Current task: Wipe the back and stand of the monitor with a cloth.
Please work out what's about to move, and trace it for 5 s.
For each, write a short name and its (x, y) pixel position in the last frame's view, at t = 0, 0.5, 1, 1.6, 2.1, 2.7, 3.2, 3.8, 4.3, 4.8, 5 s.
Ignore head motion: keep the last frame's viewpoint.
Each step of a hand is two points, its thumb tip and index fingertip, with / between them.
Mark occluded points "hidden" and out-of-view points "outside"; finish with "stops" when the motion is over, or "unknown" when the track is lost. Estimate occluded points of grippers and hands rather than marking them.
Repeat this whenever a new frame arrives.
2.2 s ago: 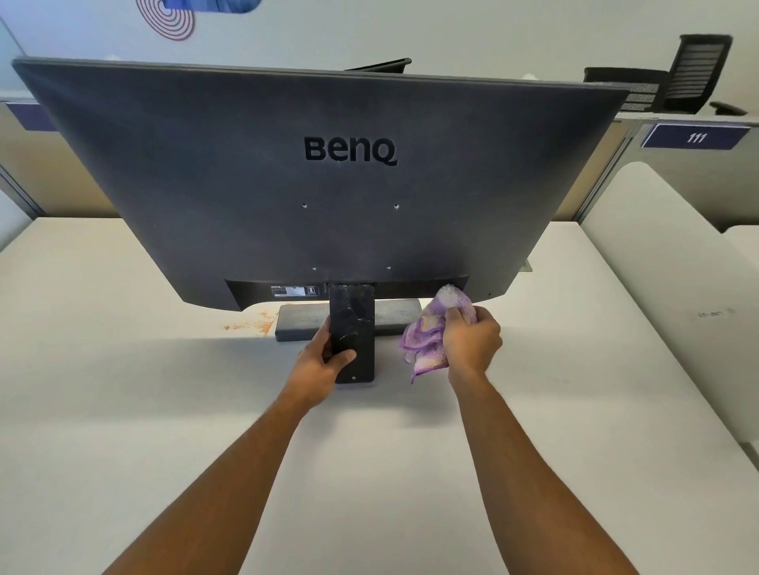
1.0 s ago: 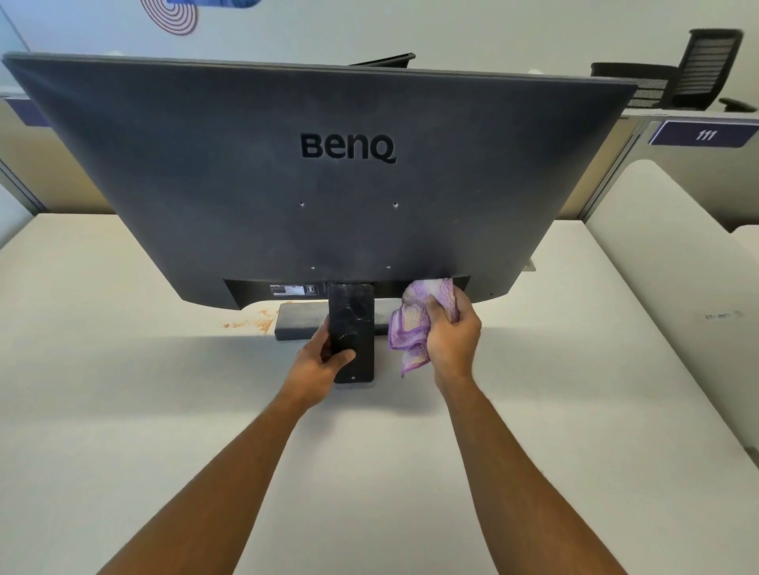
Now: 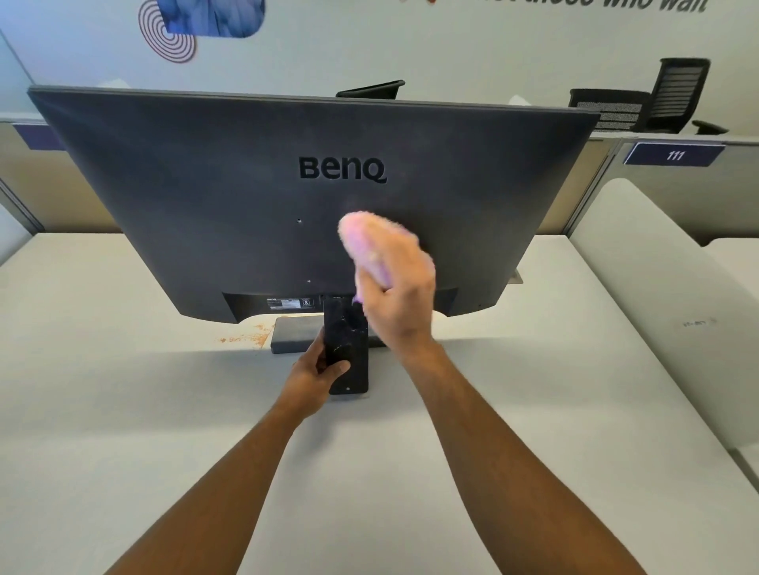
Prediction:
purple and beige patterned cloth: (370, 251) (420, 294) (362, 320) (373, 316) (347, 357) (346, 314) (335, 348) (358, 344) (353, 393) (361, 343) (378, 382)
left hand: (345, 363)/(332, 328) (344, 364)/(333, 328) (344, 358)/(342, 340) (307, 398)/(298, 370) stops
right hand: (368, 270)/(365, 239) (439, 298)/(441, 273) (342, 345)/(328, 321) (352, 339)/(343, 309) (362, 359)/(344, 338) (359, 326)/(350, 308) (327, 309)/(335, 299) (350, 308)/(357, 296) (338, 373)/(331, 359) (346, 366)/(335, 337) (348, 405)/(334, 378)

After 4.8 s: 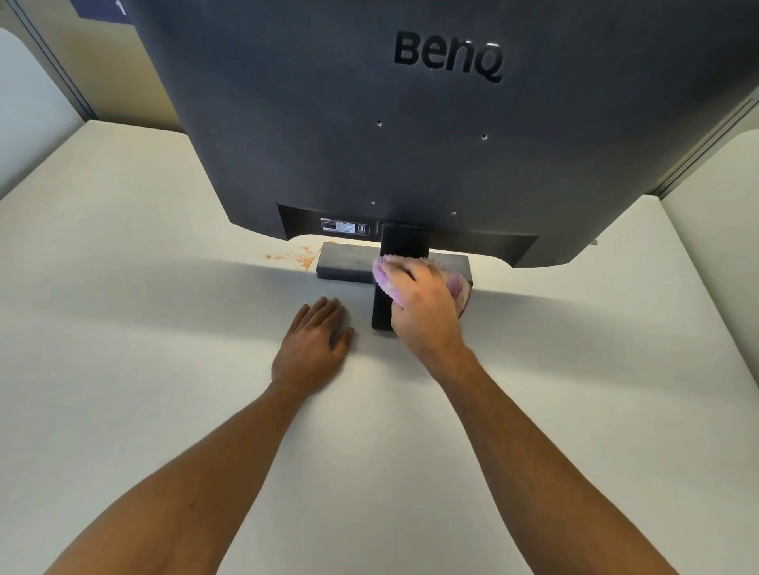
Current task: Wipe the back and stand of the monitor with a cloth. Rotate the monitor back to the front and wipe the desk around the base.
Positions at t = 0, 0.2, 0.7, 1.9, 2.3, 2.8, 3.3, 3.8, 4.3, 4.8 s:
purple and beige patterned cloth: (420, 280) (429, 324) (400, 320) (410, 332) (474, 328) (516, 346) (520, 359) (517, 371) stops
left hand: (349, 327)/(338, 301) (348, 327)/(339, 301) (349, 327)/(339, 302) (347, 327)/(338, 302) (349, 328)/(339, 301) (347, 328)/(339, 302) (349, 329)/(340, 302) (255, 264)/(236, 244) (240, 238)/(233, 207) (225, 255)/(222, 229)
right hand: (398, 302)/(390, 269) (392, 342)/(381, 313) (402, 330)/(392, 302) (407, 325)/(405, 307) (475, 309)/(478, 288) (523, 380)/(526, 352) (524, 398)/(523, 378) (413, 306)/(437, 289) (368, 303)/(419, 284) (375, 312)/(430, 279)

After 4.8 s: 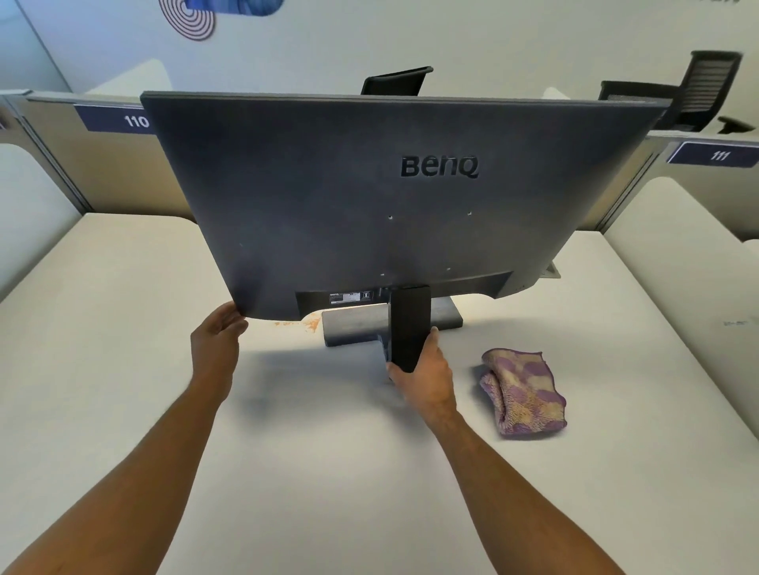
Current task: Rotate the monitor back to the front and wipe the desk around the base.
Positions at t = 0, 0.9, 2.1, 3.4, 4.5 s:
black BenQ monitor: (427, 206) (396, 236) (391, 269) (468, 244) (424, 209)
left hand: (244, 328)/(239, 305) (232, 401)/(235, 389) (287, 423)/(289, 401) (351, 394)/(349, 388) (366, 396)/(356, 370)
right hand: (386, 363)/(430, 327) (326, 383)/(309, 391) (346, 450)/(324, 449) (570, 441)/(563, 444) (577, 317)/(553, 318)

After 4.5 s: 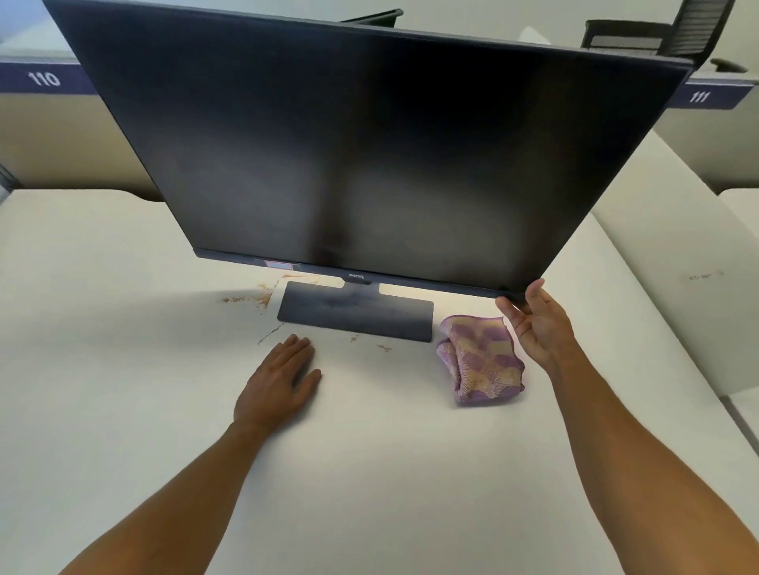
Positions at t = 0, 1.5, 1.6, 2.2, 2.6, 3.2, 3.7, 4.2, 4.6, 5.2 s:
black BenQ monitor: (368, 168) (350, 166) (348, 163) (345, 150) stops
purple and beige patterned cloth: (482, 359) (482, 359) (482, 359) (482, 359) (482, 359) (482, 343) (415, 278) (313, 283) (320, 278) (413, 283)
left hand: (316, 371)/(309, 345) (239, 271)/(220, 273) (240, 268)/(221, 269) (242, 258)/(218, 255) (238, 277)/(204, 261) (262, 326)/(238, 300) (285, 361)/(271, 340) stops
right hand: (533, 279)/(511, 281) (479, 270)/(501, 253) (477, 266)/(499, 249) (471, 250)/(492, 237) (459, 312)/(471, 297) (467, 355)/(462, 324) (400, 298)/(389, 269) (304, 297)/(299, 283) (328, 293)/(313, 276) (403, 301)/(392, 278)

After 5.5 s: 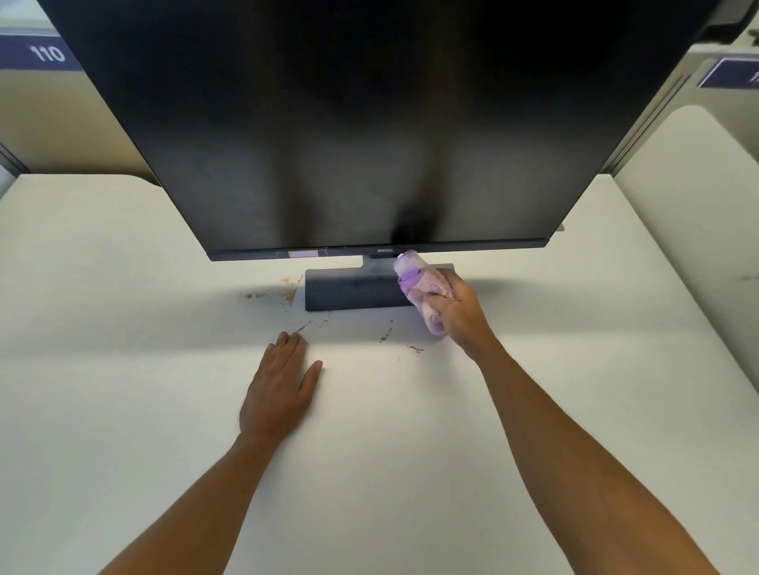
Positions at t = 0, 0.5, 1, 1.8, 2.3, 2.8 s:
purple and beige patterned cloth: (423, 290) (522, 326) (555, 345) (556, 355) (559, 353) (560, 346)
left hand: (314, 362)/(298, 337) (322, 365)/(305, 341) (371, 382)/(352, 358) stops
right hand: (425, 286)/(428, 275) (541, 321)/(546, 295) (567, 342)/(571, 325) (609, 410)/(591, 375) (550, 373)/(554, 355) (555, 379)/(557, 342)

